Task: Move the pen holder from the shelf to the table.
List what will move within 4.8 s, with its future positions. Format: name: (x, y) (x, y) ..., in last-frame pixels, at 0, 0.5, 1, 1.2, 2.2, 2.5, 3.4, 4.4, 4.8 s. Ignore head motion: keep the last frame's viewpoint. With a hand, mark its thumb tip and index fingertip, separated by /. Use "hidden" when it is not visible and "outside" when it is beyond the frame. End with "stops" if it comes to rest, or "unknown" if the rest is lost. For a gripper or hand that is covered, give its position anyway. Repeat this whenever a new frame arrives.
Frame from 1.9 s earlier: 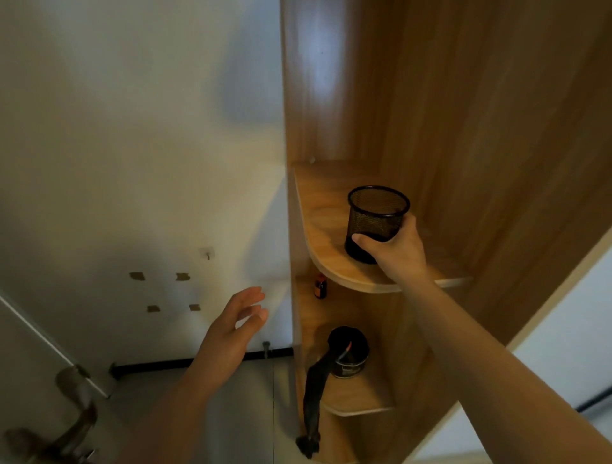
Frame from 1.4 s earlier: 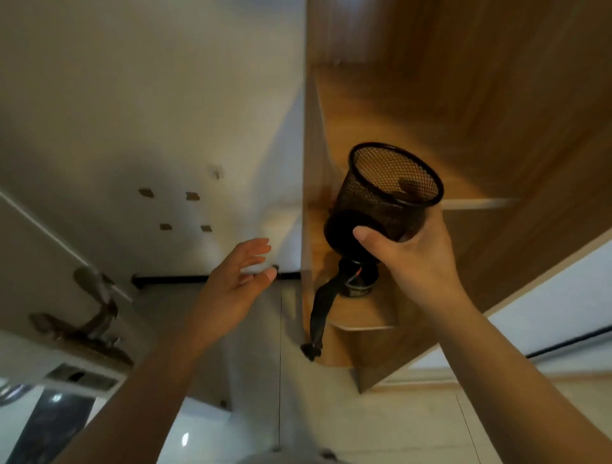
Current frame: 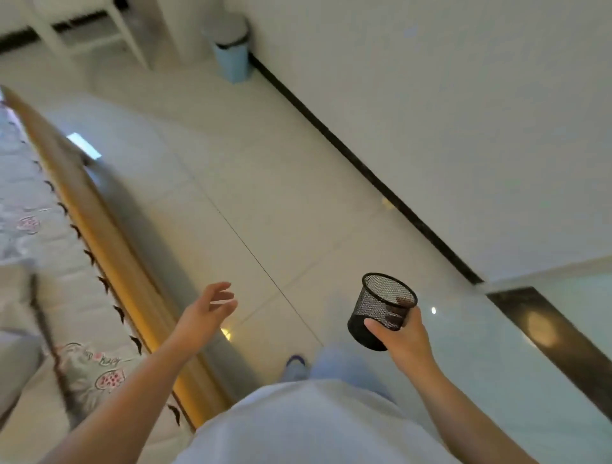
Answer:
black mesh pen holder: (382, 310) (250, 143) (163, 47) (149, 19) outside outside outside outside outside
left hand: (235, 300)/(233, 283) (128, 184)/(125, 183) (67, 111)/(67, 115) (38, 34)/(40, 36) outside outside outside outside outside
right hand: (365, 323)/(389, 302) (239, 149)/(254, 137) (150, 49)/(167, 43) (135, 19)/(152, 14) outside outside outside outside outside

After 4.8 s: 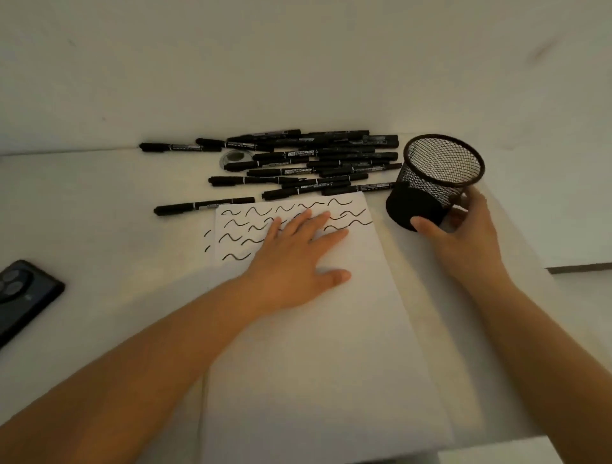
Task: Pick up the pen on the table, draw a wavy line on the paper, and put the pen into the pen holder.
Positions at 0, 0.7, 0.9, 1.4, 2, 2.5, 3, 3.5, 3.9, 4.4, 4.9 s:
black marker pen: (265, 136) (265, 136) (265, 136) (269, 140) (267, 216) (315, 307) (373, 336) (390, 245) (367, 204) (369, 212) (360, 221)
left hand: (347, 267)/(346, 221) (242, 262)/(248, 224) (243, 259)/(248, 218) (242, 255)/(246, 217) (216, 225)/(220, 198) (267, 318)/(274, 308) (311, 356)/(307, 391) (290, 276)/(301, 295) (296, 277)/(307, 262) (297, 275)/(301, 266) (293, 265)/(287, 273)
right hand: (413, 217)/(456, 181) (282, 142)/(279, 139) (279, 127)/(274, 126) (265, 132)/(281, 126) (270, 222)/(272, 219) (348, 285)/(326, 307) (344, 308)/(347, 357) (356, 241)/(353, 236) (346, 202)/(342, 212) (348, 216)/(344, 224) (337, 215)/(332, 224)

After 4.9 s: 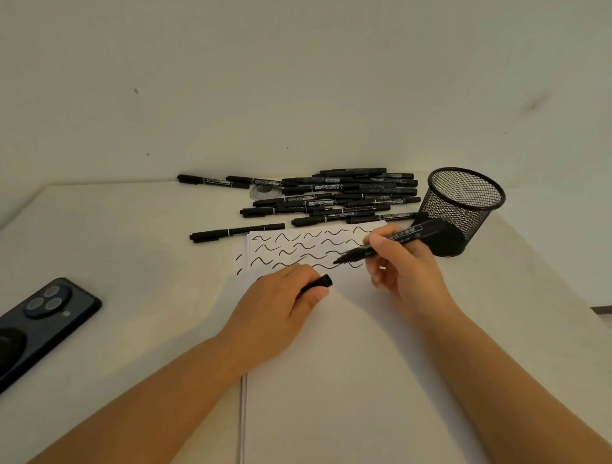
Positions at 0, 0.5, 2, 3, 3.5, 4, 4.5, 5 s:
black marker pen: (390, 241) (366, 263) (326, 250) (468, 170) (459, 195) stops
black marker pen: hidden (313, 178) (313, 178) (325, 178) (324, 161) (379, 221) (382, 292) (423, 299)
left hand: (324, 285)/(318, 294) (323, 283)/(318, 296) (292, 237)/(293, 253) (307, 178)/(305, 174) (311, 161)/(304, 161) (351, 235)/(359, 230) (326, 305)/(333, 335) (355, 322)/(349, 359)
right hand: (367, 236)/(364, 244) (342, 255)/(343, 269) (339, 256)/(336, 246) (452, 171)/(471, 128) (458, 162)/(464, 134) (364, 214)/(352, 217) (352, 279)/(346, 303) (394, 290)/(389, 308)

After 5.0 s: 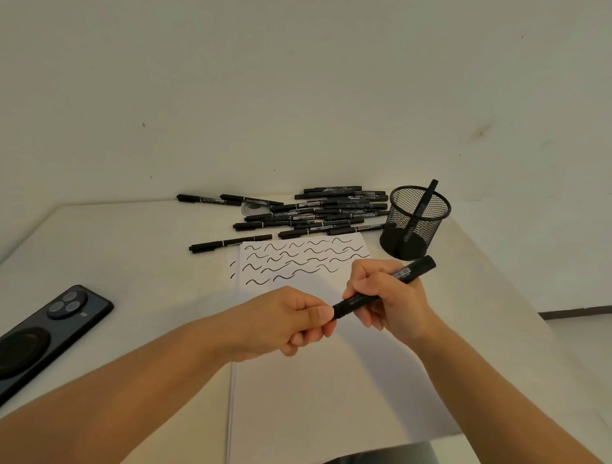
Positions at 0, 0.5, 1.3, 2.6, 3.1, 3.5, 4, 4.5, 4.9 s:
black marker pen: (381, 289) (384, 247) (394, 246) (378, 279) (375, 282) (331, 259) (354, 241) (437, 183) (419, 205)
left hand: (330, 311)/(325, 338) (328, 283)/(327, 278) (320, 279)/(320, 278) (338, 286)/(329, 296) (335, 289)/(335, 305) (307, 254)/(306, 269) (340, 217)/(328, 240) (306, 185)/(308, 187) (304, 191)/(302, 189)
right hand: (359, 283)/(355, 297) (362, 243)/(358, 251) (367, 243)/(370, 242) (362, 263)/(356, 283) (359, 267)/(352, 288) (358, 251)/(361, 258) (342, 248)/(342, 239) (432, 176)/(447, 153) (417, 193)/(420, 175)

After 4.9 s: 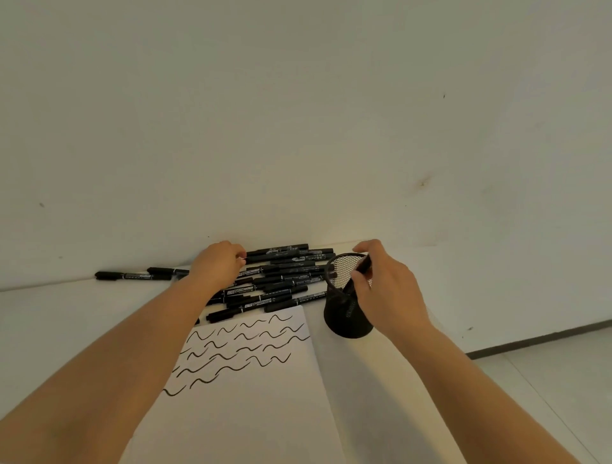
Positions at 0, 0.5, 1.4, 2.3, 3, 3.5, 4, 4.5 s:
black marker pen: (357, 278) (362, 283) (355, 305) stops
black marker pen: (275, 250) (267, 253) (297, 402) (342, 347) (349, 328) (321, 351) (300, 373) (293, 395)
left hand: (243, 256)/(243, 252) (240, 257)/(237, 254) (245, 425)/(246, 406) (221, 392)/(227, 421) (228, 400)/(236, 418) (237, 411)/(238, 425) (237, 413)/(239, 420) (243, 421)/(245, 412)
right hand: (352, 267)/(353, 246) (354, 271)/(352, 251) (271, 384)/(250, 425) (309, 349)/(307, 347) (329, 330)/(320, 345) (301, 351)/(295, 358) (283, 371)/(266, 384) (275, 385)/(265, 410)

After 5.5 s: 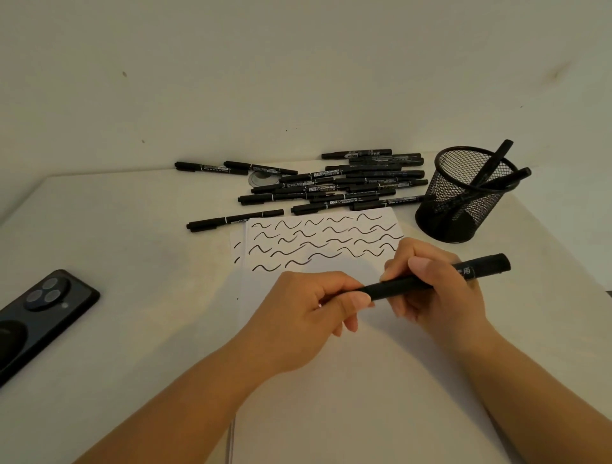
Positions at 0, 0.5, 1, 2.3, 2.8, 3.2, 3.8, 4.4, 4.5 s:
black marker pen: (426, 279) (359, 262) (474, 137) hidden hidden (482, 180) stops
black marker pen: (357, 154) (357, 154) (357, 154) (354, 146) (405, 143) (354, 272) (388, 264) (301, 252) (289, 258)
left hand: (365, 294)/(377, 307) (338, 243)/(330, 258) (399, 118)/(381, 146) (330, 144)/(320, 144) (351, 182)/(364, 177) (294, 296)/(294, 304) (243, 333)/(230, 381) (248, 307)/(262, 300) (249, 308)/(263, 301)
right hand: (399, 263)/(389, 288) (359, 272)/(350, 264) (460, 135)/(465, 119) (489, 137)/(480, 123) (378, 181)/(377, 172) (331, 251)/(315, 279) (349, 260)/(336, 281) (278, 257)/(275, 261) (268, 264)/(264, 267)

